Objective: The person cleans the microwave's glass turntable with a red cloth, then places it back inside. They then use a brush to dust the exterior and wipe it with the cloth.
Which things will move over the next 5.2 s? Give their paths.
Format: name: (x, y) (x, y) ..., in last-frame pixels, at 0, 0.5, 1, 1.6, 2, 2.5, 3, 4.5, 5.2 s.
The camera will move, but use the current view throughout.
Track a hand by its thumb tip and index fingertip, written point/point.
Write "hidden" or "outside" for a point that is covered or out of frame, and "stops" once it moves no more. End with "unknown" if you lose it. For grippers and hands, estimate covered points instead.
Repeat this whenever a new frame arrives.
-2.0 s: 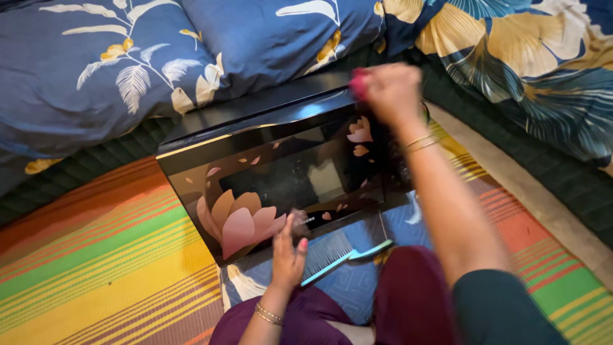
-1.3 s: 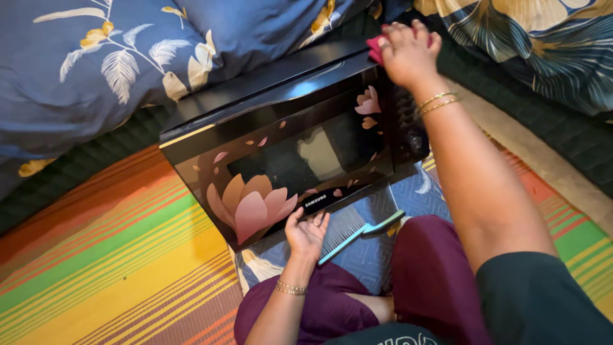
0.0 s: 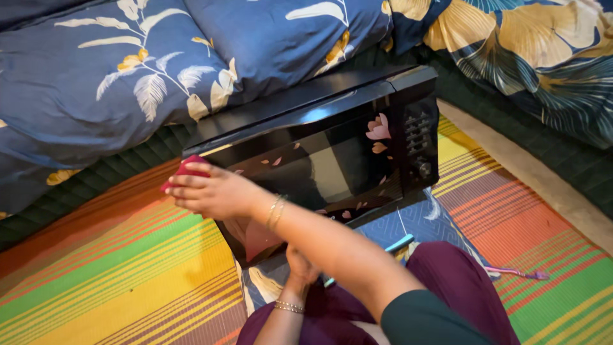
red cloth: (192, 170) (307, 142) (370, 118) (382, 155) (389, 169) (392, 187) (351, 212) (350, 237) (356, 203)
left hand: (300, 232)/(319, 221) (299, 228)/(315, 221) (318, 238)/(324, 251) (356, 253)/(354, 244) (365, 250)/(364, 245) (374, 253)/(372, 242) (356, 235)/(338, 222) (358, 227)/(354, 224) (305, 211)/(313, 229)
right hand: (194, 205)/(177, 199) (303, 159)/(296, 134) (363, 125)/(375, 102) (372, 169)/(390, 148) (378, 182)/(397, 161) (370, 207)/(400, 179) (362, 226)/(353, 203) (361, 239)/(355, 204) (403, 196)/(408, 193)

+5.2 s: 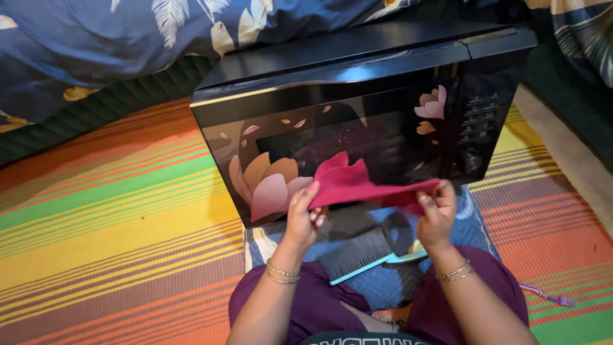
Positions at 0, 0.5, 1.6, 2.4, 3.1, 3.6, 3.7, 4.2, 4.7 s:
red cloth: (369, 189) (369, 176) (392, 186) (369, 182) (362, 183) (357, 181) (357, 179) (359, 180) (343, 182)
left hand: (312, 185)/(316, 206) (315, 181)/(341, 165) (349, 188)/(344, 178) (328, 176)/(321, 178) (327, 178)/(325, 176) (342, 185)/(336, 179) (343, 185)/(336, 179) (335, 181)/(330, 183) (218, 183)/(219, 179)
right hand: (423, 192)/(429, 190) (417, 182)/(432, 163) (433, 170)/(440, 170) (412, 175)/(419, 173) (350, 191)/(359, 161) unknown

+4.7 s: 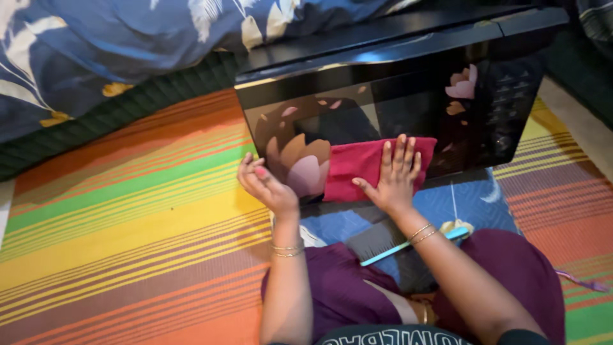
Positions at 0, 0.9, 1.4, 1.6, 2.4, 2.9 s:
red cloth: (375, 169) (277, 138) (319, 80) (370, 66) (484, 25) (475, 60)
left hand: (259, 167)/(259, 164) (278, 181)/(244, 169) (334, 180)/(314, 162) (341, 179)/(321, 159) (346, 170)/(325, 150) (348, 170)/(325, 149)
right hand: (354, 180)/(389, 143) (256, 155)/(273, 105) (301, 82)/(325, 51) (359, 64)/(380, 43) (518, 20)/(546, 5) (474, 58)/(528, 43)

